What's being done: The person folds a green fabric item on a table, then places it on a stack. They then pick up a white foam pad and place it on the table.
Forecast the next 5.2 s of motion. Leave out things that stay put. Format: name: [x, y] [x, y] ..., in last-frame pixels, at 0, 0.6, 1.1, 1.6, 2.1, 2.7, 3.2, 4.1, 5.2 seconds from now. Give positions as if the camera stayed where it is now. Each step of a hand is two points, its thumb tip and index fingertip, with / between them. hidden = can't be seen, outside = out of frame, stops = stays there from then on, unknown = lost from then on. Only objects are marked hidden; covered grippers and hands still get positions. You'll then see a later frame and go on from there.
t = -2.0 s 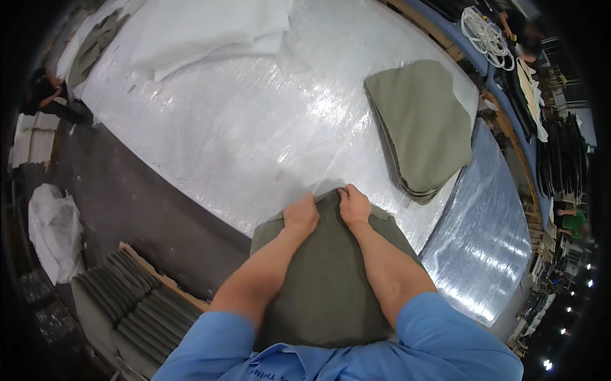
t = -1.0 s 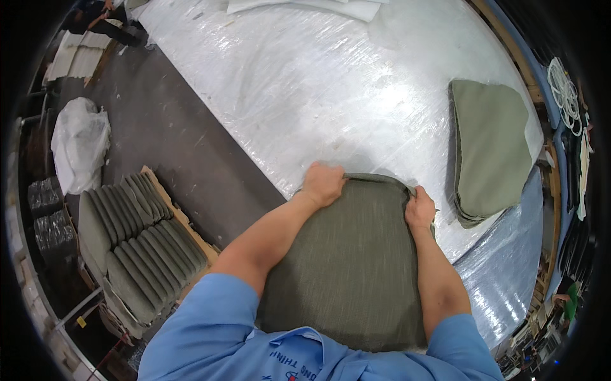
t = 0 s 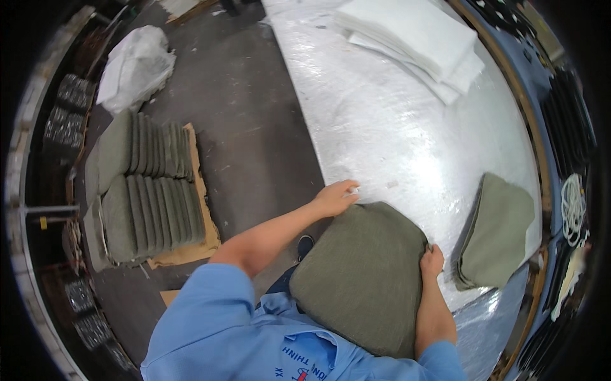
olive green fabric-covered cushion: [363, 276] [374, 283] [433, 254] [434, 244] [429, 242] [429, 233] [428, 227] [439, 229] [439, 233]
left hand: [358, 197]/[356, 185] [371, 239]/[395, 239] [440, 245]/[457, 208] [462, 213]/[469, 182] [445, 227]/[455, 194] [472, 207]/[476, 176] [487, 153]/[481, 163] [494, 160]/[494, 167] [508, 172]/[497, 186]
right hand: [428, 246]/[430, 247] [396, 238]/[403, 207] [485, 258]/[485, 218] [474, 244]/[479, 216] [468, 209]/[486, 197] [513, 171]/[501, 164] [511, 169]/[490, 182] [523, 167]/[505, 176] [520, 188]/[504, 193]

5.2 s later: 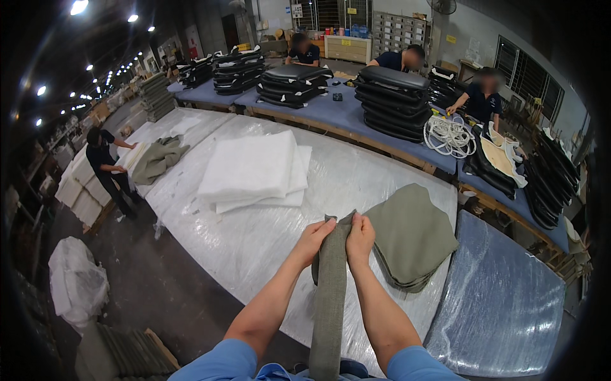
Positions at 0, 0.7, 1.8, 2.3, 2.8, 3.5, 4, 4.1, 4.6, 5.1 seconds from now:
olive green fabric-covered cushion: [331, 288] [327, 286] [320, 289] [316, 292] [318, 294] [331, 292] [327, 298] [330, 295] [328, 294] [323, 282]
left hand: [332, 219]/[339, 230] [328, 218]/[335, 230] [325, 208]/[328, 224] [326, 221]/[329, 227] [324, 218]/[325, 227] [326, 229]/[320, 217] [318, 267]/[315, 248] [324, 270]/[316, 249] [328, 310]/[315, 277] [346, 359]/[343, 320]
right hand: [356, 212]/[352, 226] [348, 224]/[346, 234] [337, 213]/[333, 227] [333, 215]/[329, 229] [332, 218]/[329, 233] [357, 228]/[353, 217] [355, 255]/[348, 238] [352, 258]/[345, 238] [341, 284]/[343, 260] [330, 317]/[340, 290]

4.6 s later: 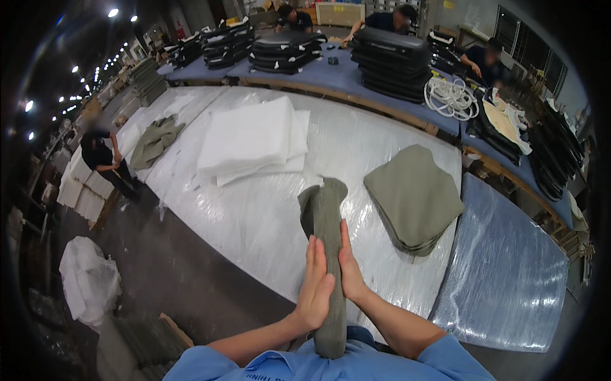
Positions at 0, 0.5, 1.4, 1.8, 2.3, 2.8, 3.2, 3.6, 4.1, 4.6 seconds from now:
olive green fabric-covered cushion: [331, 259] [325, 247] [341, 251] [336, 255] [336, 257] [331, 254] [334, 253] [370, 269] [340, 285] [325, 253]
left hand: [332, 277]/[317, 242] [354, 328]/[349, 287] [337, 185]/[321, 169] [325, 180]/[334, 185] [332, 173]/[342, 192] [317, 178]/[323, 185] [328, 165]/[326, 178] [320, 236]/[316, 231] [285, 262]/[278, 259] [328, 291]/[305, 254]
right hand: [345, 248]/[346, 223] [335, 283]/[344, 254] [349, 161]/[348, 156] [338, 154]/[344, 172] [336, 154]/[344, 168] [334, 173]/[332, 182] [340, 175]/[333, 185] [428, 190]/[423, 189] [404, 292]/[396, 293] [342, 253]/[342, 232]

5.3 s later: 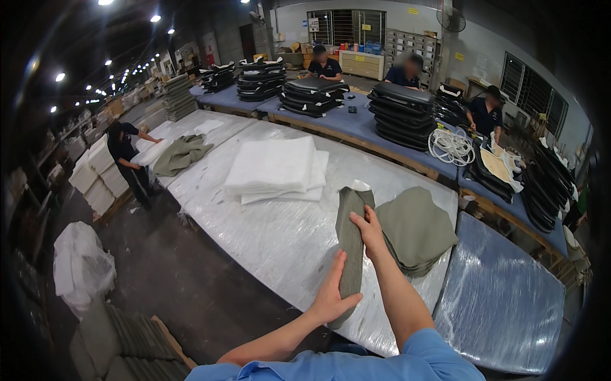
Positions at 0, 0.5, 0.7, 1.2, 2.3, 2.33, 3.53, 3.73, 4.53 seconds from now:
olive green fabric-covered cushion: [350, 252] [350, 255] [351, 256] [350, 258] [351, 255] [350, 255] [366, 251] [361, 252] [348, 238]
left hand: [359, 294]/[342, 251] [348, 232]/[344, 216] [350, 219]/[347, 207] [352, 199]/[354, 192] [355, 192]/[360, 207] [355, 193]/[360, 206] [367, 181]/[364, 191] [354, 205]/[348, 199] [357, 269]/[333, 234]
right hand: [352, 212]/[363, 204] [362, 220]/[362, 213] [364, 225]/[365, 217] [374, 209]/[377, 210] [365, 178]/[370, 191] [367, 179]/[371, 192] [379, 191]/[376, 202] [380, 191]/[375, 203] [378, 180]/[378, 186]

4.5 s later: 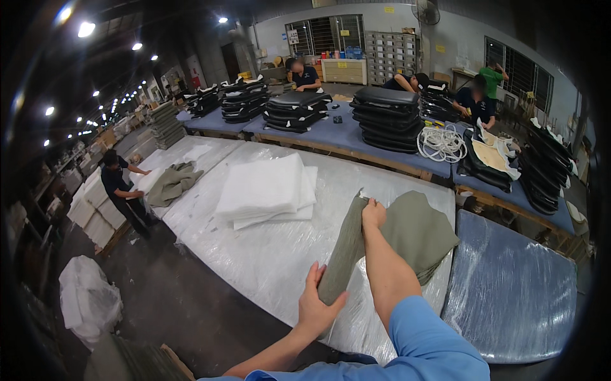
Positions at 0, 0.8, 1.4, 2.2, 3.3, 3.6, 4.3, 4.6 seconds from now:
olive green fabric-covered cushion: [344, 259] [349, 259] [349, 255] [339, 247] [344, 248] [346, 247] [361, 235] [361, 239]
left hand: [352, 294]/[324, 260] [362, 238]/[338, 213] [364, 254]/[343, 223] [342, 259]/[329, 235] [339, 245]/[334, 241] [337, 241]/[337, 232] [347, 250]/[340, 221] [347, 260]/[341, 234]
right hand: [372, 194]/[374, 199] [364, 218]/[355, 210] [368, 215]/[358, 211] [345, 224]/[342, 223] [345, 248]/[343, 233] [347, 233]/[352, 232] [385, 189]/[381, 195] [379, 186]/[381, 199]

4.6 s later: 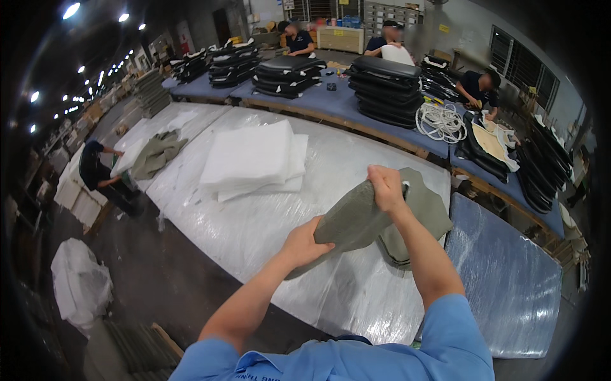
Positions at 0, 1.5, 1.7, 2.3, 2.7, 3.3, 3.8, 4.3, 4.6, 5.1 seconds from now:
olive green fabric-covered cushion: [348, 224] [306, 216] [295, 255] [332, 320] [339, 325] [334, 328] [334, 324] [331, 325] [328, 325] [329, 320]
left hand: [333, 246]/[326, 216] [275, 227]/[286, 226] [246, 252]/[268, 244] [286, 305]/[288, 306] [296, 293]/[289, 291] [304, 285]/[299, 283] [306, 273]/[303, 281] [302, 275]/[298, 280] [292, 281]/[287, 283] [292, 277]/[287, 283]
right hand: [371, 167]/[372, 181] [347, 244]/[349, 216] [352, 280]/[344, 255] [380, 343]/[359, 329] [346, 303]/[341, 294] [331, 280]/[336, 278] [342, 266]/[345, 269] [344, 272]/[347, 272] [353, 272]/[358, 272] [351, 267]/[355, 268]

